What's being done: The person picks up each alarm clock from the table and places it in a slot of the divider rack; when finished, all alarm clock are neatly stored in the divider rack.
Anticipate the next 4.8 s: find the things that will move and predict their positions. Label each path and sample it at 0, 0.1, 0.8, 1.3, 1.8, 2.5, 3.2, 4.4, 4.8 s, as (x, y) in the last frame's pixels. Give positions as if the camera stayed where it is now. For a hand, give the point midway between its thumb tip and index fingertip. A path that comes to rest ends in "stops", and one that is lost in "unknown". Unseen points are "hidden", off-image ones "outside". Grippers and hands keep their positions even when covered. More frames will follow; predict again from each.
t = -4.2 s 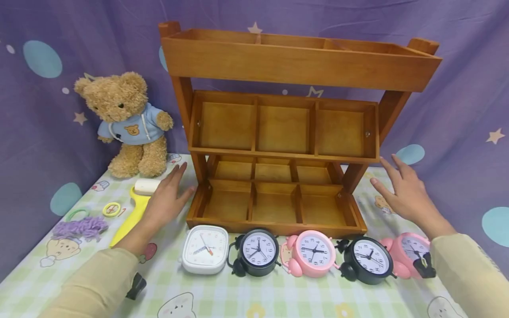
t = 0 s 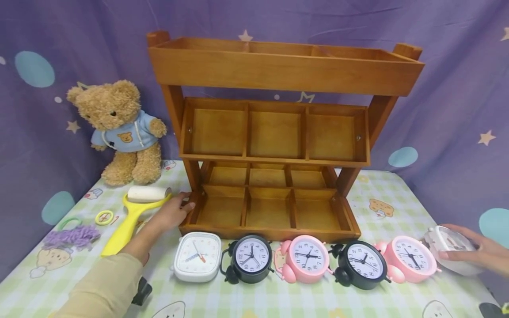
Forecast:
white square alarm clock: (454, 249) (454, 247) (442, 228) (423, 221) (392, 214) (343, 208) (289, 199) (232, 196) (222, 196)
right hand: (437, 230) (438, 228) (428, 215) (408, 212) (376, 209) (327, 202) (275, 195) (216, 192) (207, 193)

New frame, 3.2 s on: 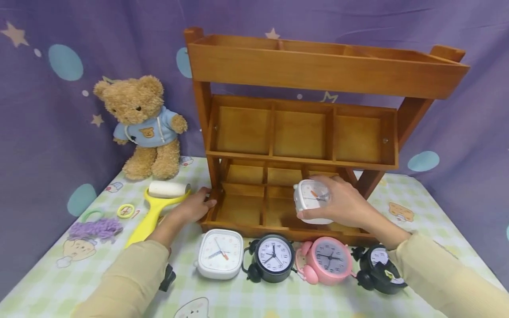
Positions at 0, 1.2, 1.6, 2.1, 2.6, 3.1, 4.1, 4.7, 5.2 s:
white square alarm clock: (313, 201) (253, 195) (243, 195) (238, 200) (237, 204) stops
right hand: (299, 195) (239, 190) (228, 191) (225, 197) (224, 205) (224, 204) (243, 194) (274, 189) (304, 187)

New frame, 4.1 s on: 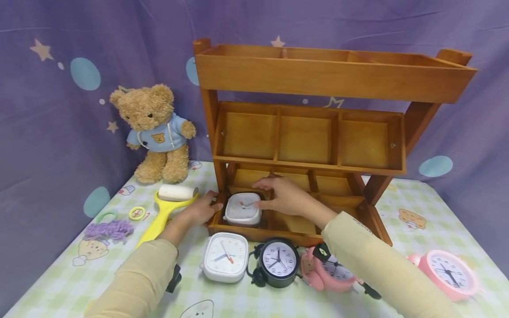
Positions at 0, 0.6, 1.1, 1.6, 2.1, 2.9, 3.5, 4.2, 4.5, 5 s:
pink twin-bell alarm clock: (446, 275) (446, 275) (446, 275) (446, 275) (446, 275) (446, 275) (446, 275) (453, 271) (455, 270) (460, 266)
right hand: (249, 197) (279, 193) (309, 191) (343, 194) (376, 203) (426, 234) (434, 256) (432, 264) (430, 265) (435, 260)

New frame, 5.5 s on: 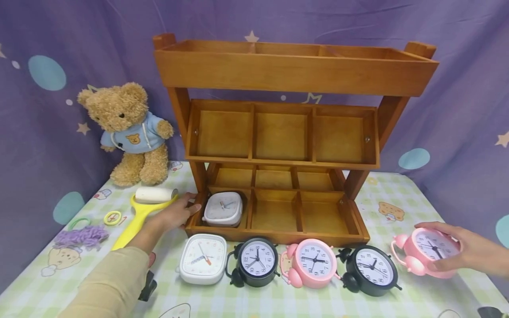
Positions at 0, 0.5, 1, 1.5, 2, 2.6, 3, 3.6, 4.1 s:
pink twin-bell alarm clock: (432, 251) (415, 239) (379, 226) (345, 217) (314, 208) (290, 206) (280, 207) (276, 209) (274, 212)
right hand: (416, 246) (403, 231) (369, 218) (337, 210) (304, 205) (279, 204) (269, 205) (265, 209) (263, 212)

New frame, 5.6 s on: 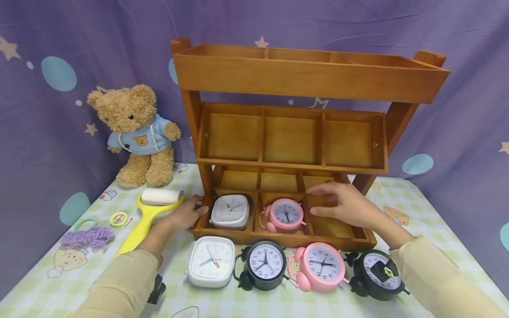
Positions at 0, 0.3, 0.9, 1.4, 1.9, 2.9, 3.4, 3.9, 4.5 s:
black twin-bell alarm clock: (379, 274) (379, 274) (379, 274) (379, 274) (379, 274) (381, 273) (385, 272) (392, 249) (361, 217)
right hand: (303, 202) (316, 204) (344, 213) (370, 232) (378, 256) (373, 271) (377, 268) (382, 246) (352, 215)

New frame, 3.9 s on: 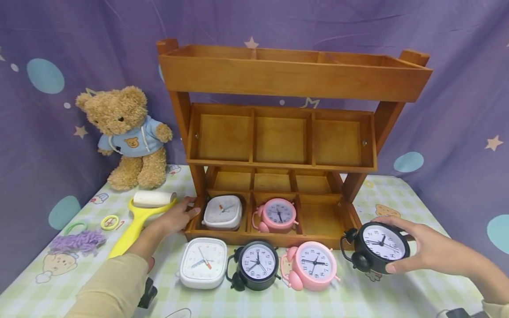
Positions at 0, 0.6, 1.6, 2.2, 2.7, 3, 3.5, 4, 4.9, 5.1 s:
black twin-bell alarm clock: (381, 246) (350, 216) (326, 212) (324, 215) stops
right hand: (372, 244) (342, 213) (318, 212) (317, 214) (318, 215) (318, 209) (322, 216) (324, 238) (322, 263) (319, 264)

